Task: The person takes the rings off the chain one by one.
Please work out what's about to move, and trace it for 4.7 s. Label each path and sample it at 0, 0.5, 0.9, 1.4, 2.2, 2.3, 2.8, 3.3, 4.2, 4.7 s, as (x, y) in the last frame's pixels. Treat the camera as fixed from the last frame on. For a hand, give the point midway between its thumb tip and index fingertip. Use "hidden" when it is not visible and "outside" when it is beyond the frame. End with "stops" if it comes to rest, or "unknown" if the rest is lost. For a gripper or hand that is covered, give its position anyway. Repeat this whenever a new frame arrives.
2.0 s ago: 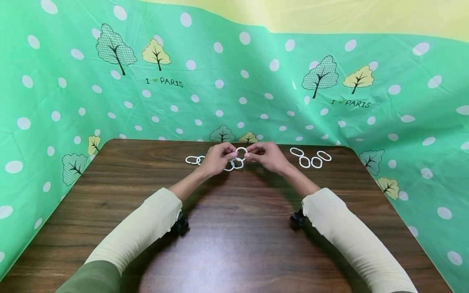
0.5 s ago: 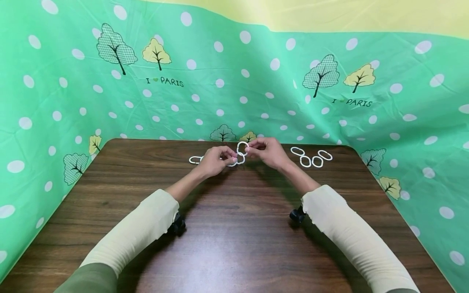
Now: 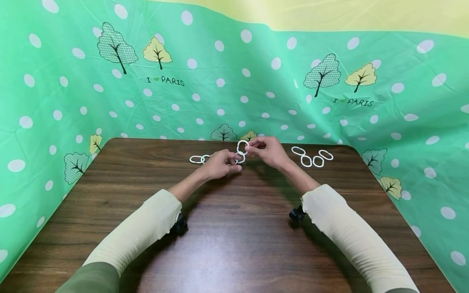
white plastic ring: (243, 147) (244, 147) (245, 149) (243, 152) (242, 153) (242, 154) (243, 154) (247, 154) (259, 157) (265, 158)
right hand: (253, 148) (254, 148) (255, 148) (253, 152) (252, 153) (252, 152) (253, 152) (257, 151) (269, 154) (276, 156)

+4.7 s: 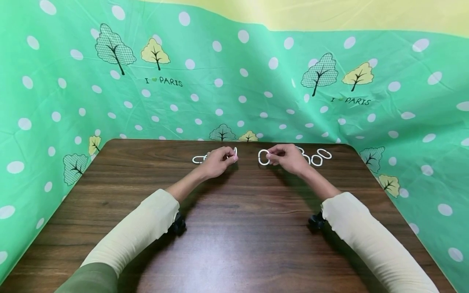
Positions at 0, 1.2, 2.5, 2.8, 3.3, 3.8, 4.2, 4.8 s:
white plastic ring chain: (204, 159) (204, 159) (205, 159) (207, 158) (240, 159) (242, 160) stops
white plastic ring: (264, 157) (283, 157) (288, 159) stops
right hand: (275, 155) (292, 155) (300, 157) (300, 156) (287, 155) (269, 156) (259, 153) (253, 150)

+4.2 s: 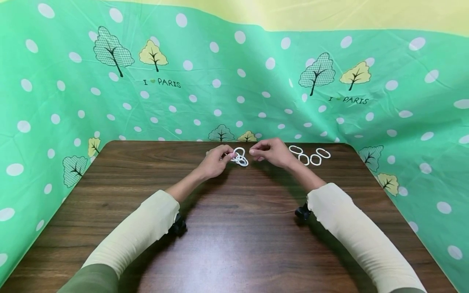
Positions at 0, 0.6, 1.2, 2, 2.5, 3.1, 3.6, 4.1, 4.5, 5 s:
white plastic ring: (239, 153) (240, 152) (241, 148) (241, 144) (243, 145) (241, 149) (240, 149) (242, 149) (247, 148) (261, 151)
left hand: (242, 156) (243, 153) (242, 152) (250, 162) (246, 158) (245, 156) stops
right hand: (257, 153) (252, 150) (253, 146) (252, 143) (254, 143) (252, 147) (251, 147) (253, 146) (258, 145) (273, 148)

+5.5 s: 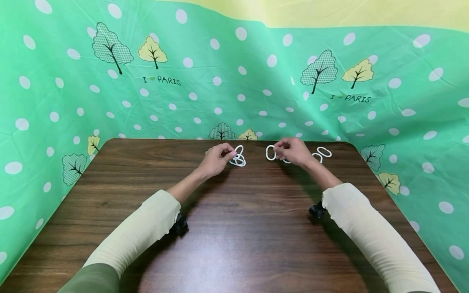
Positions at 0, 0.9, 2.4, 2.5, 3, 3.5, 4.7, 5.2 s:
right hand: (282, 149) (288, 153) (257, 150) (255, 151) (252, 152) (251, 148) stops

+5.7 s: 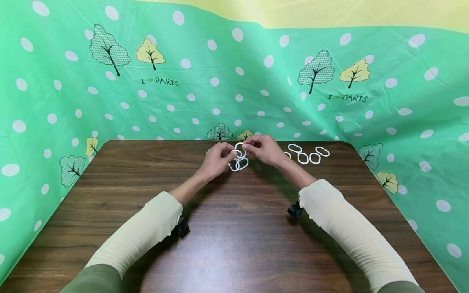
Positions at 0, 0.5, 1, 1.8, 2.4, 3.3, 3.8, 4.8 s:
white plastic ring: (240, 150) (240, 150) (239, 150) (248, 151) (259, 153) (260, 157) stops
right hand: (250, 146) (249, 146) (249, 147) (258, 147) (269, 150) (267, 150) (257, 146) (248, 148)

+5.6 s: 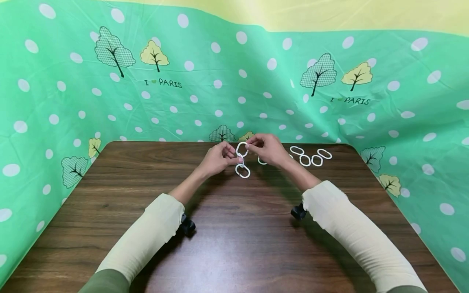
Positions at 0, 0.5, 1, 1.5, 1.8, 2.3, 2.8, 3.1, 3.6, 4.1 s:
white plastic ring chain: (242, 166) (242, 166) (243, 167) (238, 168) (236, 165) (236, 160) (238, 157) (235, 156) stops
white plastic ring: (242, 149) (243, 151) (245, 153) (245, 154) (244, 155) (244, 155) (241, 152) (244, 150) (246, 152) (245, 159)
left hand: (245, 157) (247, 163) (247, 162) (245, 158) (244, 154) (242, 152) (242, 150) stops
right hand: (253, 145) (251, 147) (251, 147) (252, 150) (255, 151) (254, 153) (253, 153) (255, 152) (257, 157) (254, 164)

